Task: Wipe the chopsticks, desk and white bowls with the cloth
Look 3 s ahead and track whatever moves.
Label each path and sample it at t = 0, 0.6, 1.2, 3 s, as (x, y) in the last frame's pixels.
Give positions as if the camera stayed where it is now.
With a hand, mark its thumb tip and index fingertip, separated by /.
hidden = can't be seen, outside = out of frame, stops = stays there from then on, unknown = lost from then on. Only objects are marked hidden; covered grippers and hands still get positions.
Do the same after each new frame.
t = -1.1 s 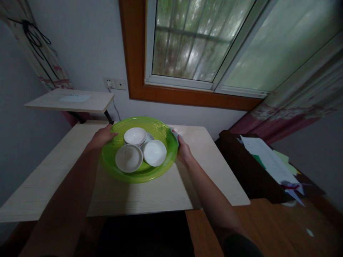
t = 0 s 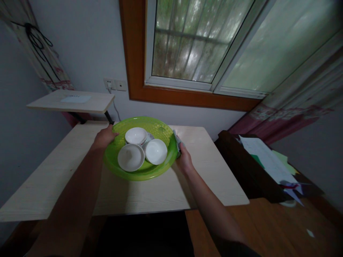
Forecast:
light gray cloth: (176, 143) (171, 132) (176, 146) (178, 144)
right hand: (179, 142)/(175, 135) (175, 124)/(169, 122) (173, 144)/(174, 137) (181, 144)/(178, 136)

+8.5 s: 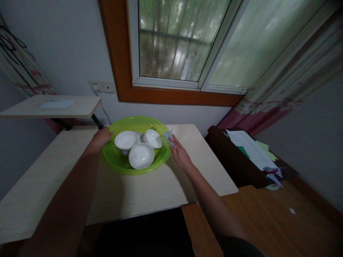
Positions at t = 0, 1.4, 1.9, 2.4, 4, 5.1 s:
light gray cloth: (169, 138) (163, 125) (166, 131) (170, 137) (166, 128) (170, 140)
right hand: (170, 145)/(167, 138) (157, 126)/(162, 127) unknown

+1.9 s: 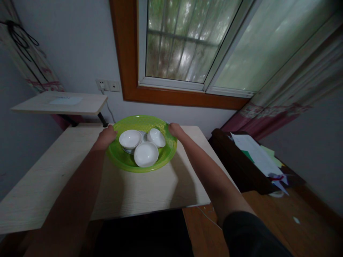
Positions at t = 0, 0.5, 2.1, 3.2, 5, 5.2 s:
light gray cloth: (170, 132) (174, 138) (170, 129) (174, 141) (171, 135) (172, 133)

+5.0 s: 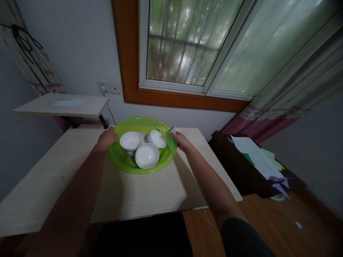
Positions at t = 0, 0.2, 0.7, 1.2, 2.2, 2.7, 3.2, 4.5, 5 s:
light gray cloth: (171, 137) (172, 136) (178, 146) (176, 129) (176, 142) (172, 135) (176, 142) (178, 150) (178, 139)
right hand: (168, 134)/(167, 134) (167, 134)/(167, 133) (179, 141)/(173, 142) (174, 126)/(172, 126) (178, 135)/(174, 136) (173, 128)/(169, 130) (176, 144)/(173, 141) (182, 146)/(177, 144) (180, 131)/(178, 134)

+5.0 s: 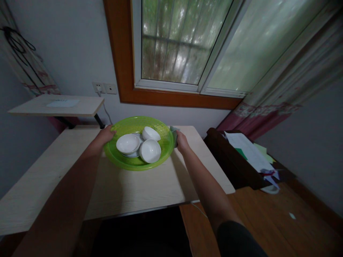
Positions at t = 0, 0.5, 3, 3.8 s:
light gray cloth: (173, 136) (170, 147) (169, 138) (169, 136)
right hand: (175, 129)/(173, 132) (172, 139)/(165, 140) (171, 132)/(168, 133) (169, 130)/(167, 131)

